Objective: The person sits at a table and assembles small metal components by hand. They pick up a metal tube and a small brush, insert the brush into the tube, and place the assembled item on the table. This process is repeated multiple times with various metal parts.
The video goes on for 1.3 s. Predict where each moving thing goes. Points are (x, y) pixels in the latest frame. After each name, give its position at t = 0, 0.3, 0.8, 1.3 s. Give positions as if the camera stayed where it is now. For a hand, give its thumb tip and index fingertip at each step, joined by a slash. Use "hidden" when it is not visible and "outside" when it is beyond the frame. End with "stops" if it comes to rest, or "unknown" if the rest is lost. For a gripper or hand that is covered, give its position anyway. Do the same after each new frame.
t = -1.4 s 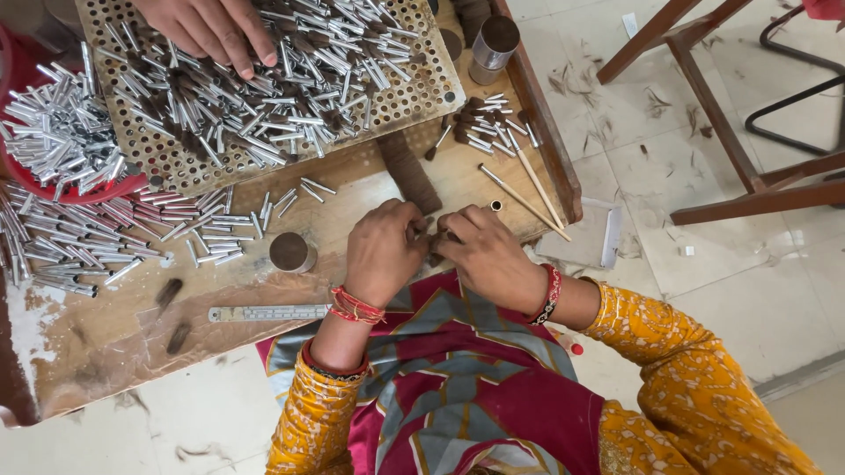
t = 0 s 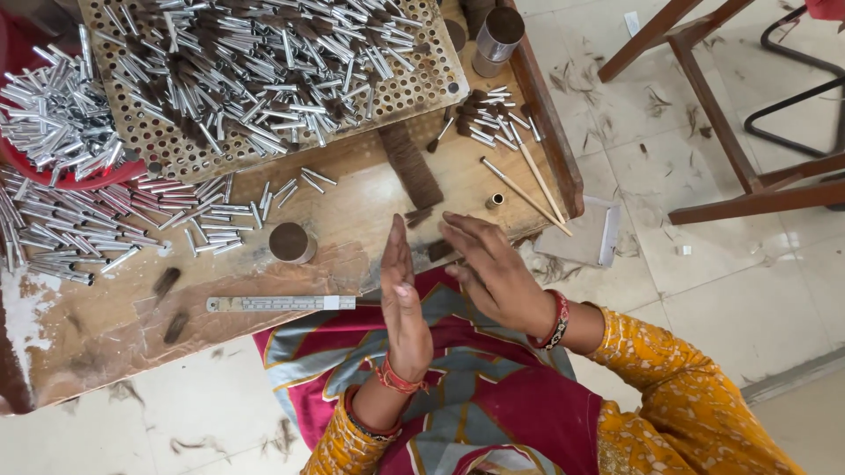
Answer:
small tuft of brown bristles: (440, 248) (436, 255) (428, 277) (435, 287)
left hand: (402, 285)/(395, 225) (362, 294)/(374, 239) (418, 284)/(414, 272) (432, 288)/(430, 286)
right hand: (452, 274)/(443, 226) (457, 269)/(441, 249) (456, 289)/(447, 271) (454, 300)/(447, 282)

